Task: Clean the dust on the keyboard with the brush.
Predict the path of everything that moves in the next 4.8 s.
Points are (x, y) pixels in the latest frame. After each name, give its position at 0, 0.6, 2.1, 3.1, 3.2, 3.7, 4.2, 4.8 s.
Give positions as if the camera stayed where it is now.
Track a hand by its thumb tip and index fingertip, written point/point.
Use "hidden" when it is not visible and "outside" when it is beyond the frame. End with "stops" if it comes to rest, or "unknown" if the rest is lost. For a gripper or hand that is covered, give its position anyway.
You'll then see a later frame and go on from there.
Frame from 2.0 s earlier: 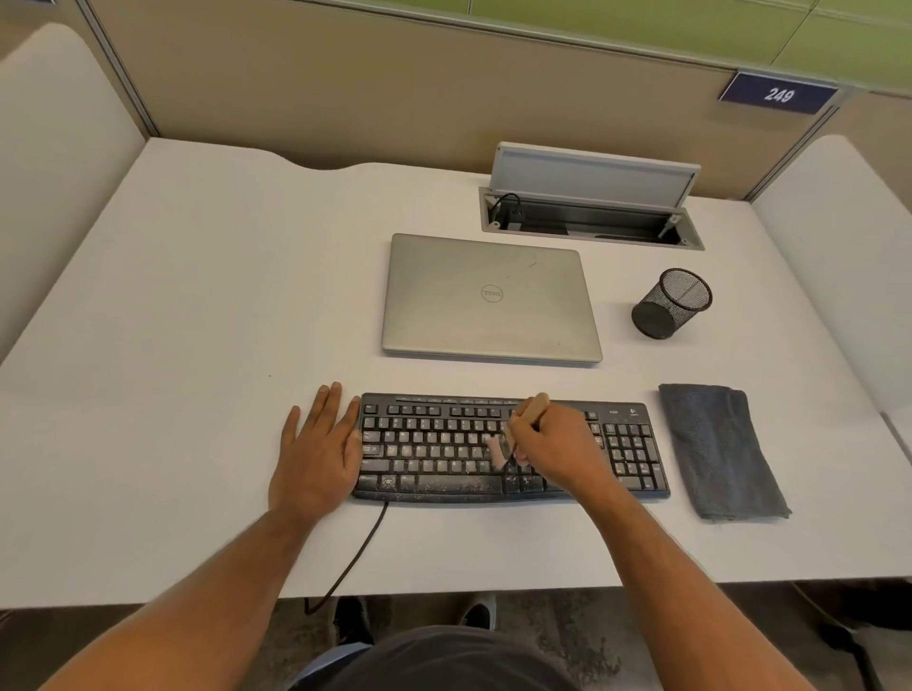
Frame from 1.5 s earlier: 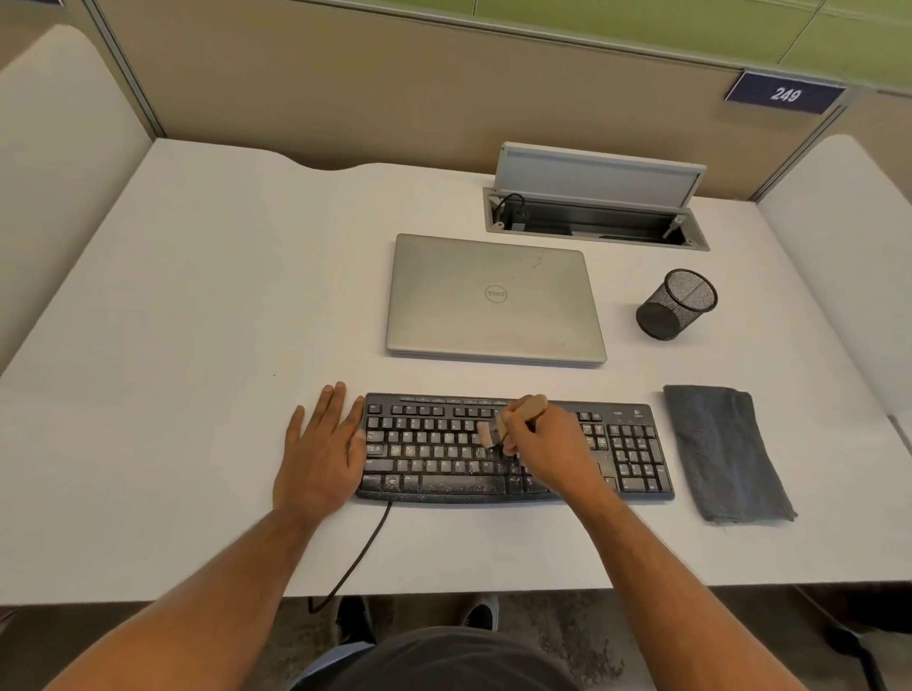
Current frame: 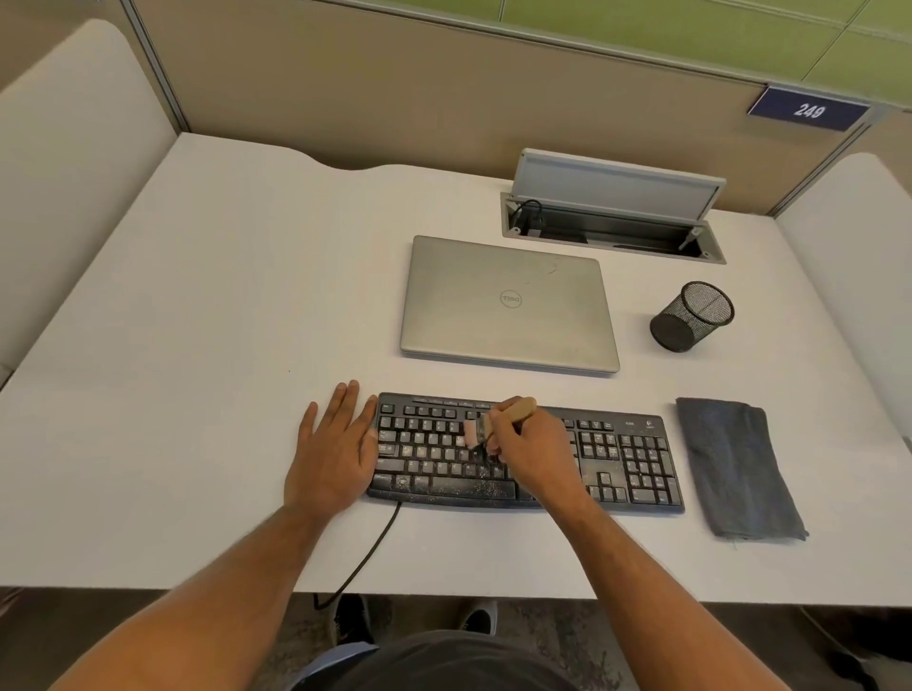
small wooden-handled paintbrush: (494, 423) (481, 421) (448, 430) (423, 417) (421, 422) (422, 418) (412, 424) (393, 431)
left hand: (367, 429)/(369, 395) (367, 429)/(368, 394) (366, 430)/(369, 397) (367, 430)/(369, 395) (366, 430)/(369, 396) (367, 429)/(369, 397) (363, 433)/(366, 397) (367, 450)/(360, 406)
right hand: (496, 412)/(488, 436) (485, 408)/(473, 434) (451, 415)/(443, 438) (425, 408)/(413, 421) (420, 415)/(408, 430) (423, 410)/(413, 426) (413, 409)/(404, 432) (382, 425)/(386, 436)

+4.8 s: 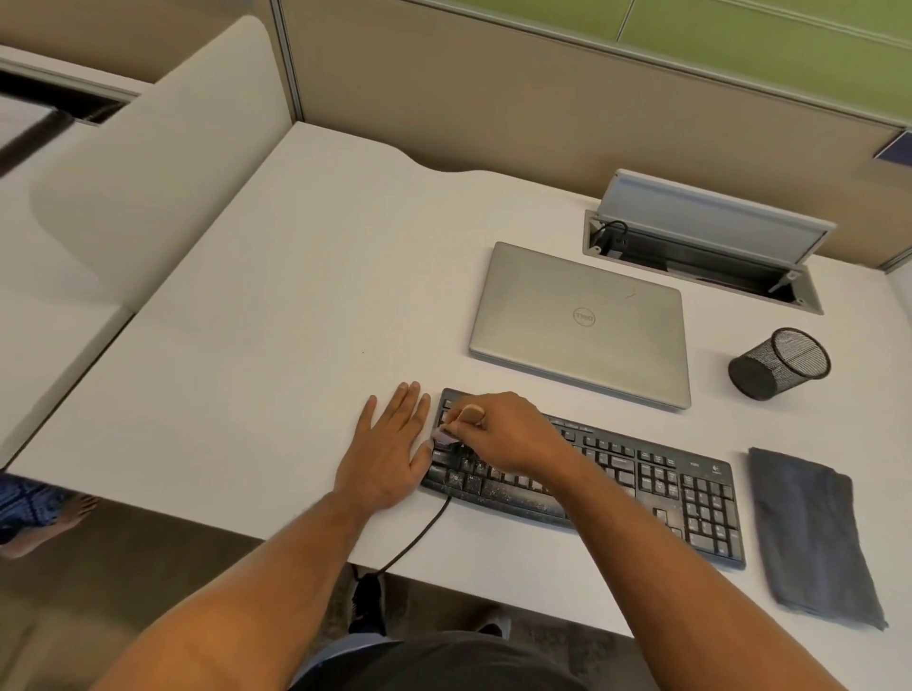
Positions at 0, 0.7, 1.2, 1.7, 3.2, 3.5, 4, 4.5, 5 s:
small wooden-handled paintbrush: (457, 426) (509, 435) (510, 437) (547, 451) (661, 479) (654, 476) (675, 479) (675, 492) (672, 480)
right hand: (448, 419)/(449, 429) (509, 423)/(525, 444) (506, 433)/(501, 436) (543, 446)/(537, 455) (659, 473)/(653, 485) (653, 472)/(651, 486) (689, 466)/(669, 504) (686, 478)/(686, 515) (680, 462)/(681, 506)

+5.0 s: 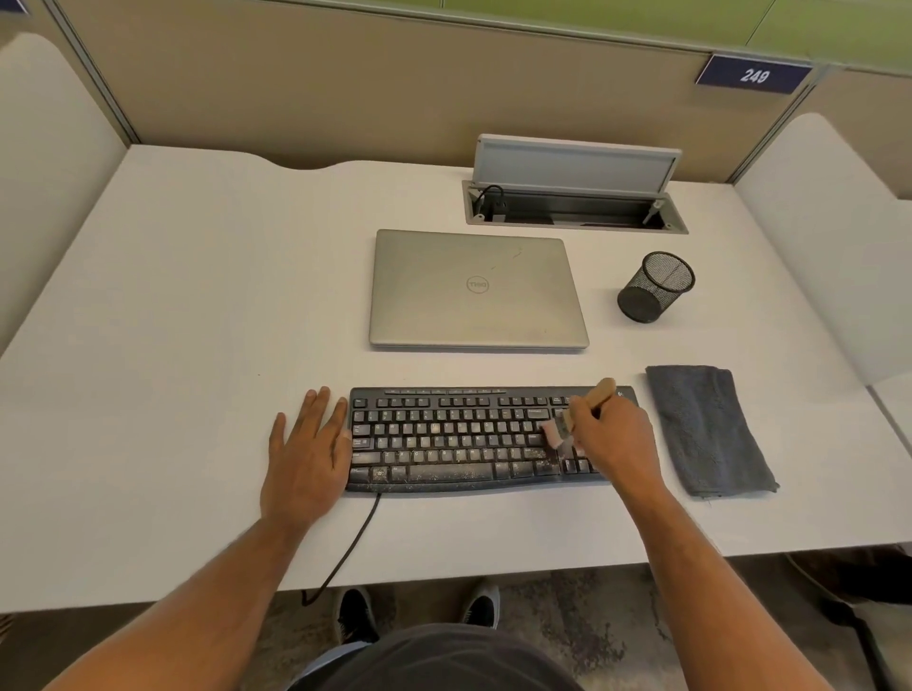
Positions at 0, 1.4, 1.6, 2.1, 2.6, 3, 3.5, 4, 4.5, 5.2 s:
small wooden-handled paintbrush: (576, 416) (564, 430) (534, 435) (569, 430) (570, 425) (550, 424) (554, 421) (547, 427) stops
right hand: (579, 397)/(588, 438) (553, 426)/(554, 444) (524, 433)/(521, 443) (552, 421)/(558, 440) (569, 413)/(562, 439) (549, 406)/(545, 442) (557, 403)/(560, 445) (547, 404)/(555, 445) (542, 409)/(549, 448) (539, 408)/(548, 449)

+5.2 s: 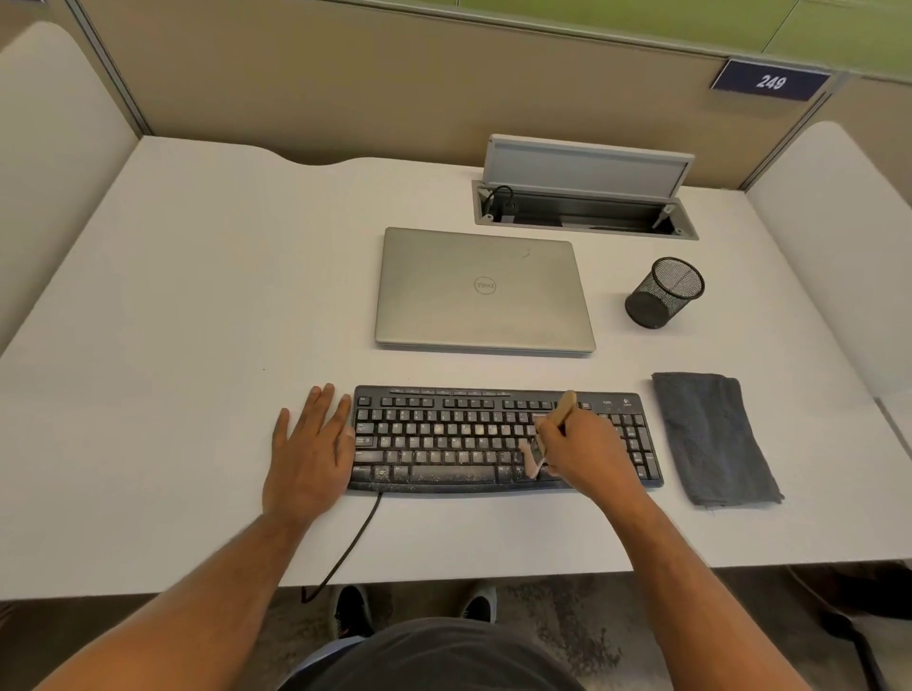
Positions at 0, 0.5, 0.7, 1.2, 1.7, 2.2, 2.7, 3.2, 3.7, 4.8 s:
small wooden-handled paintbrush: (546, 435) (560, 420) (550, 433) (541, 423) (536, 430) (527, 425) (529, 425) (524, 437) (514, 420) (512, 432)
right hand: (544, 412)/(552, 453) (556, 404)/(562, 442) (548, 412)/(554, 447) (536, 408)/(540, 442) (535, 409)/(543, 448) (522, 417)/(519, 438) (526, 412)/(526, 444) (523, 420)/(528, 455) (512, 409)/(512, 441) (511, 418)/(517, 453)

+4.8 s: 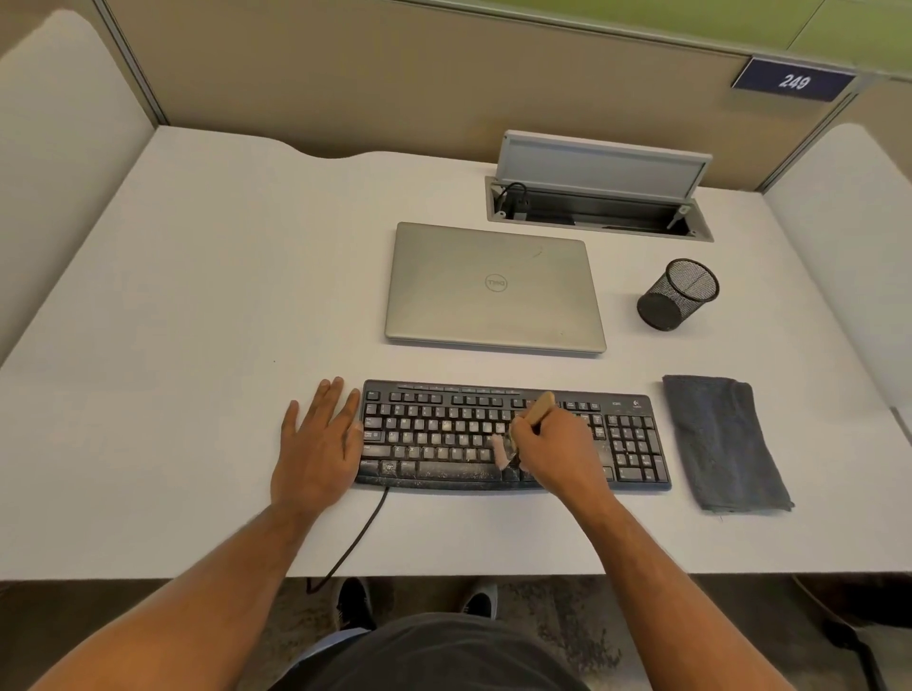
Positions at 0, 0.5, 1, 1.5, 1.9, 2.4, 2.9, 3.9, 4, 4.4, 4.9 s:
small wooden-handled paintbrush: (520, 430) (509, 419) (507, 431) (506, 424) (491, 431) (496, 428) (495, 428) (484, 428) (482, 434) (482, 426) (469, 432)
right hand: (520, 416)/(525, 452) (508, 409)/(501, 429) (507, 419)/(501, 443) (503, 413)/(497, 428) (491, 420)/(485, 439) (494, 418)/(485, 433) (493, 417)/(484, 432) (479, 421)/(471, 431) (481, 425)/(474, 439) (480, 417)/(470, 431) (467, 425)/(458, 438)

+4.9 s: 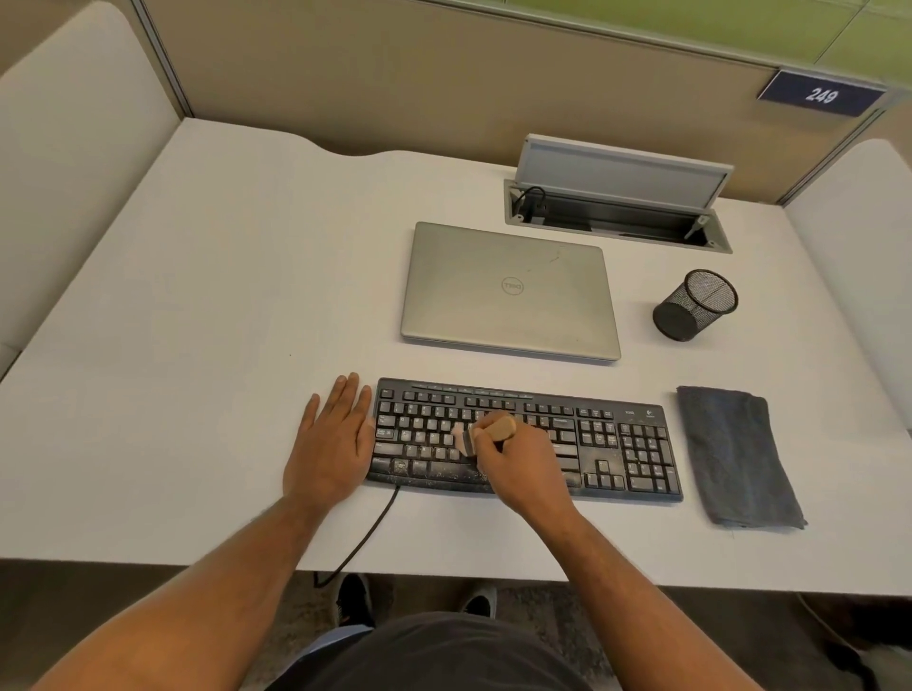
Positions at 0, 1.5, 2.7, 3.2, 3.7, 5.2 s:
small wooden-handled paintbrush: (483, 435) (481, 429) (469, 422) (464, 437) (456, 421) (425, 431)
right hand: (481, 427)/(472, 440) (478, 423)/(472, 431) (470, 413)/(459, 427) (470, 429)/(461, 451) (457, 414)/(447, 427) (410, 419)/(422, 444)

